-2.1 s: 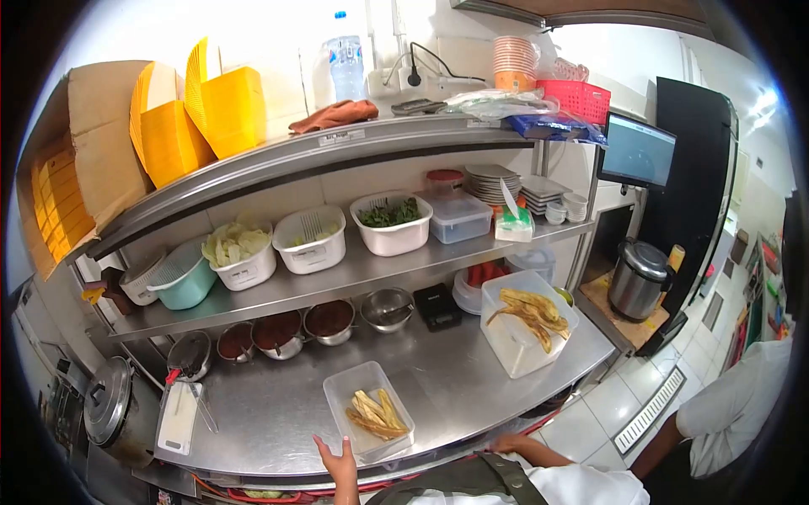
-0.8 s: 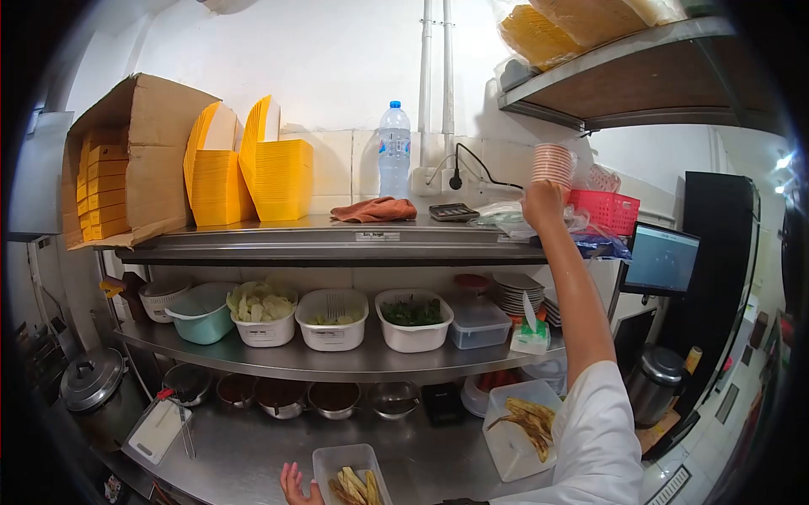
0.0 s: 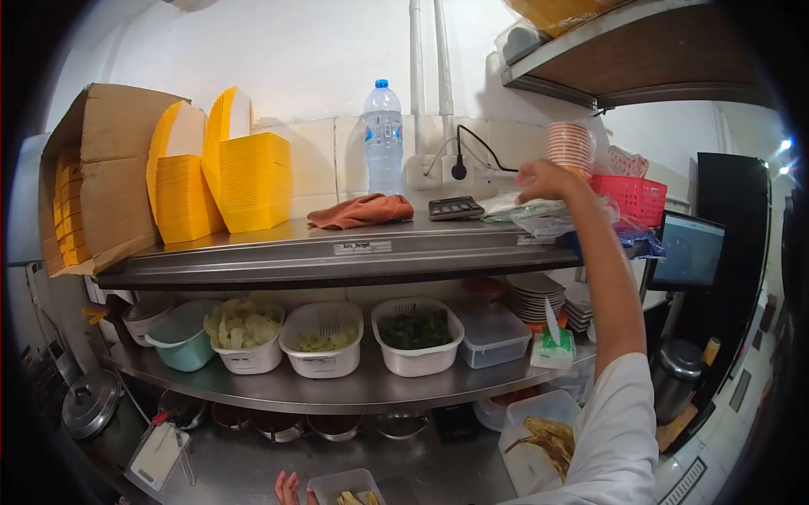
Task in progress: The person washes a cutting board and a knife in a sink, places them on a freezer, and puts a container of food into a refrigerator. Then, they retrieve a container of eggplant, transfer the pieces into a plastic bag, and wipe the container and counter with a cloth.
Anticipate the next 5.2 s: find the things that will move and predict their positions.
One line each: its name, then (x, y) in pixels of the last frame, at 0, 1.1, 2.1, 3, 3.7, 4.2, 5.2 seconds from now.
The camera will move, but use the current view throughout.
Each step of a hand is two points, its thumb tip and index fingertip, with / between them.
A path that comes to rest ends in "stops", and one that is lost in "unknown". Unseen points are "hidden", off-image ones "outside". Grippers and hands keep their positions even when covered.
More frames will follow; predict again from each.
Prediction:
flat pack of plastic bags: (516, 205) (521, 161) outside outside outside outside (449, 482)
left hand: (304, 491)/(289, 474) (334, 501)/(330, 472) outside outside outside outside outside
right hand: (525, 206)/(523, 194) (591, 163)/(591, 161) outside outside outside outside outside

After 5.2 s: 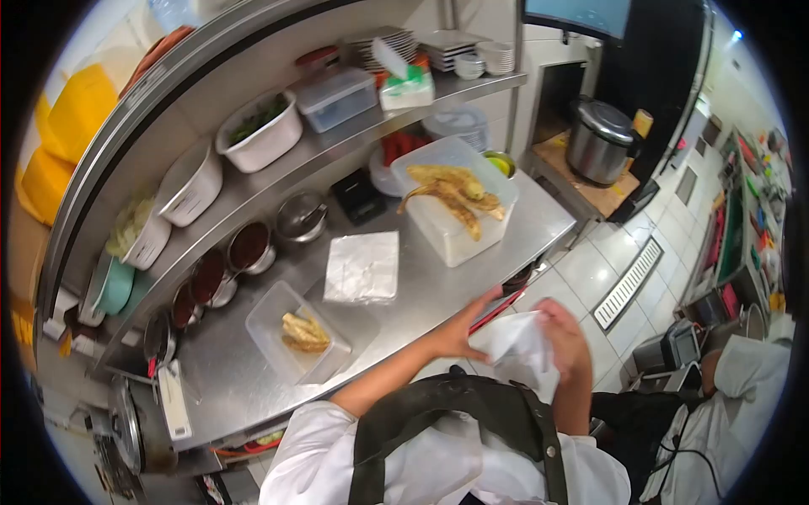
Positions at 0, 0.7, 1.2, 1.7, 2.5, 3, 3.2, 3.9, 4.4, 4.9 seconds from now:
white plastic bag: (518, 350) (453, 270) (474, 270) (461, 272) (446, 308) (469, 306) (483, 319) (517, 341) (520, 347) (570, 311)
left hand: (489, 340)/(491, 292) (397, 255)/(409, 256) (413, 271)/(426, 271) (413, 282)/(424, 276) (431, 313)/(394, 287) (477, 342)/(468, 333) (444, 314)/(436, 312) (448, 347)/(452, 324) (504, 332)/(508, 329) (519, 311)/(527, 293)
right hand: (548, 315)/(543, 311) (516, 298)/(507, 295) (567, 278)/(542, 279) (573, 268)/(531, 254) (479, 310)/(477, 294) (469, 328)/(468, 320) (504, 327)/(511, 322) (561, 349)/(567, 342) (536, 356)/(543, 344) (599, 331)/(612, 315)

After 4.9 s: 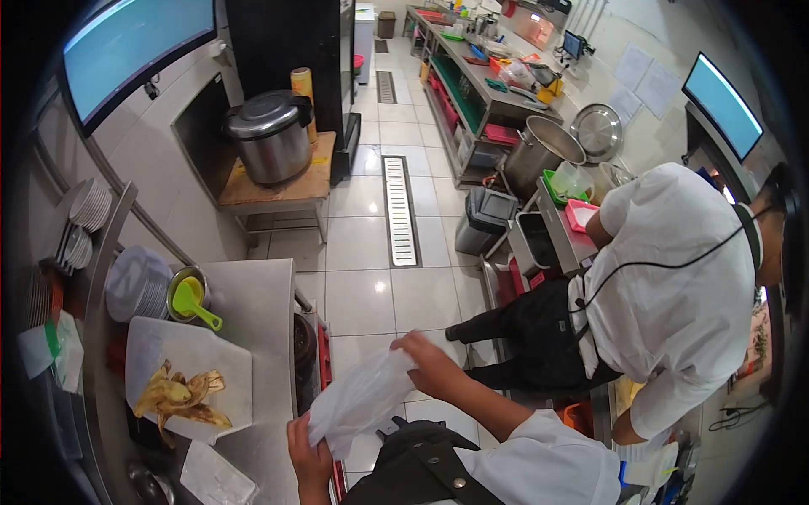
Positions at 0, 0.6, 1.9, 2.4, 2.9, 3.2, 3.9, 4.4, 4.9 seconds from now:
white plastic bag: (360, 396) (349, 461) (241, 423) (209, 408) (209, 404) (231, 436) (251, 441) (240, 478) outside
bunch of fried eggplant slices: (178, 399) (178, 399) (178, 399) (178, 399) (159, 409) (172, 408) (230, 416) (221, 464) (259, 483)
left hand: (325, 440)/(311, 422) (313, 487)/(311, 472) (213, 448)/(219, 434) (202, 476)/(211, 458) (200, 470)/(207, 462) (204, 456)/(201, 454) (225, 456)/(223, 435) (211, 496)/(208, 484) outside
right hand: (405, 380)/(400, 359) (384, 409)/(377, 401) (197, 351)/(192, 355) (153, 394)/(152, 359) (172, 417)/(152, 382) (190, 424)/(177, 388) (258, 447)/(237, 415) (244, 476)/(215, 430) (279, 499)/(228, 450)

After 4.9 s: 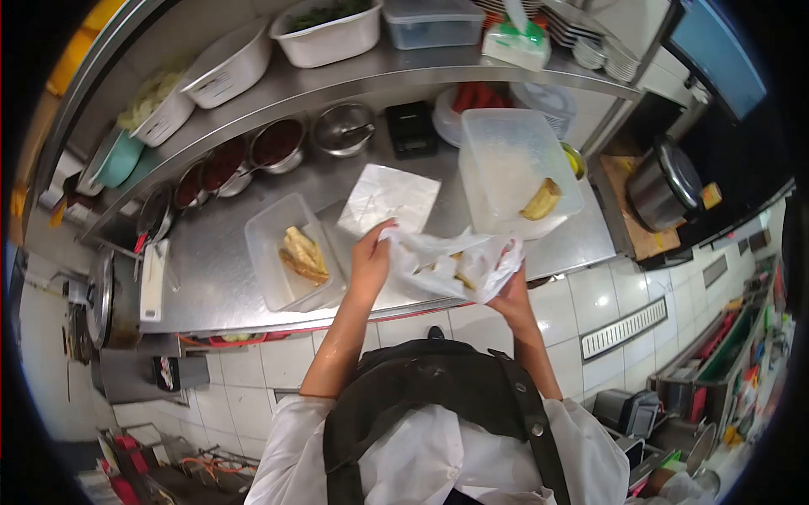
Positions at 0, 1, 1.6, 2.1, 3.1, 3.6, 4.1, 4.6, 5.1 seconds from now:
white plastic bag: (450, 264) (460, 280) (449, 290) (429, 285) (227, 372) (157, 337) (170, 313) (170, 326) (167, 325)
bunch of fried eggplant slices: (458, 268) (441, 273) (429, 287) (407, 288) (190, 380) (150, 331) (150, 318) (142, 330) (143, 335)
short eggplant piece: (541, 199) (541, 199) (551, 215) (434, 291) hidden hidden hidden hidden hidden
browned eggplant strip: (302, 268) (302, 268) (302, 268) (302, 268) (302, 268) (302, 268) (302, 262) (132, 239) (155, 318)
left hand: (388, 239)/(395, 220) (382, 259)/(395, 250) (397, 274)/(399, 251) (398, 272)/(402, 244) (198, 411)/(198, 377) (137, 357)/(135, 323) (160, 338)/(155, 308) (158, 341)/(151, 310) (154, 340)/(148, 309)
right hand: (480, 298)/(513, 241) (535, 276)/(537, 264) (548, 220)/(552, 229) (462, 301)/(479, 277) (266, 320)/(264, 312) (284, 240)/(291, 232) (270, 246)/(280, 240) (117, 238)/(121, 230) (141, 308)/(142, 304)

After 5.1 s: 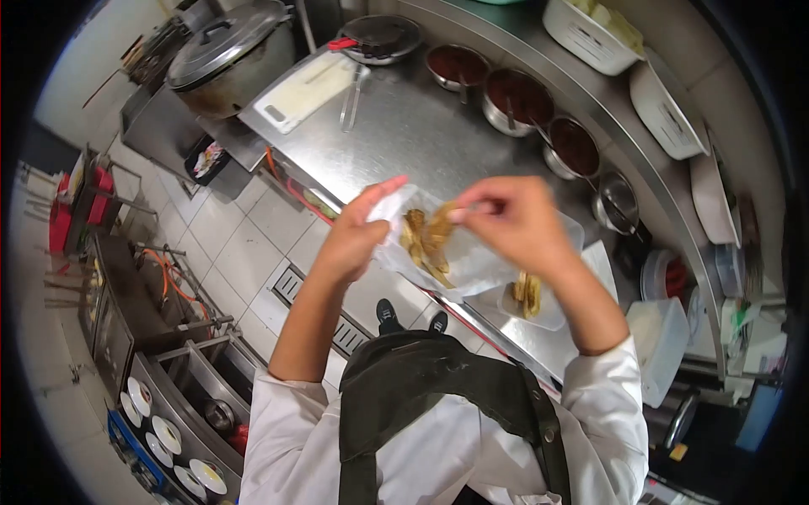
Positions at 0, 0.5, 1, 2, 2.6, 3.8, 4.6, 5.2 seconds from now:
white plastic bag: (436, 247) (437, 231) (426, 232) (423, 231) (418, 224) (432, 226) (435, 235) (436, 232)
bunch of fried eggplant slices: (420, 247) (420, 237) (409, 233) (406, 234) (402, 227) (417, 228) (427, 236) (422, 234)
browned eggplant strip: (439, 227) (406, 224) hidden hidden hidden hidden hidden hidden
yellow eggplant strip: (538, 280) (538, 280) (538, 280) hidden (546, 253) (527, 265) (528, 271) (610, 208)
small clear plastic container: (540, 284) (540, 284) (540, 284) (544, 260) (543, 259) (543, 262) (547, 253) (547, 253)
left hand: (382, 237)/(402, 180) (370, 225)/(387, 171) (367, 231)/(386, 178) (366, 232)/(384, 183) (358, 227)/(372, 179) (369, 223)/(384, 176) (368, 223)/(379, 177) (373, 228)/(387, 179)
right hand: (467, 216)/(467, 208) (526, 244)/(533, 243) (528, 237)/(537, 238) (525, 230)/(531, 234) (561, 246)/(564, 250) (542, 240)/(538, 235) (529, 244)/(528, 233) (626, 234)/(623, 216)

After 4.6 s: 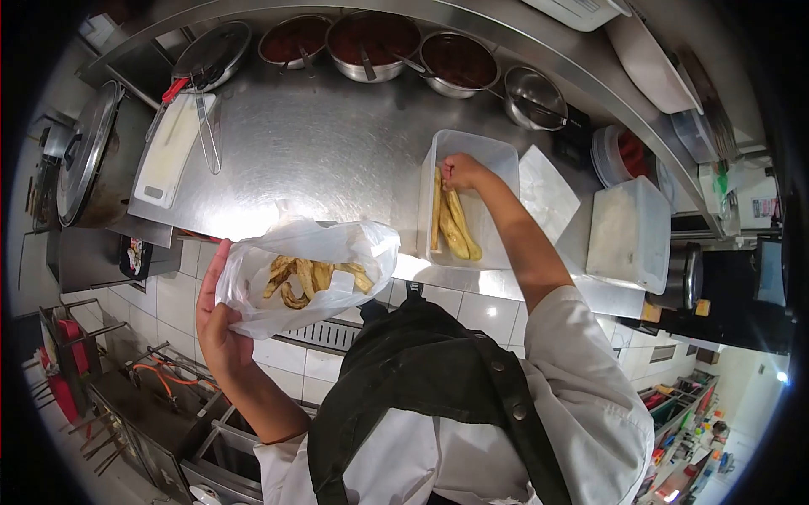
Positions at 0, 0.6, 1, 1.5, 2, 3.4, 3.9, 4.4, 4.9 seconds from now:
white plastic bag: (310, 274) (315, 269) (308, 271) (315, 265) (293, 227) (663, 291) (648, 293) stops
bunch of fried eggplant slices: (303, 279) (291, 287) (271, 303) (279, 290) (312, 254) hidden hidden hidden hidden
yellow eggplant strip: (460, 221) (506, 162) (271, 309) (269, 280) hidden hidden hidden hidden hidden
white tissue: hidden hidden hidden hidden hidden (759, 225) (745, 187) (746, 193) (681, 329)
left hand: (234, 311)/(226, 246) (241, 313)/(230, 248) (239, 323)/(229, 258) (215, 307)/(208, 240) (201, 267)/(190, 235) (673, 339)/(678, 325) (741, 202)/(738, 170) (740, 209)/(745, 197) (660, 340)/(670, 330)
right hand: (450, 189)/(445, 177) (545, 174)/(531, 153) (300, 298)/(272, 292) (365, 260)/(369, 234) (335, 200)/(338, 160) (695, 317)/(697, 310) (668, 331)/(678, 318) (677, 349)/(686, 340) (669, 328)/(675, 317)

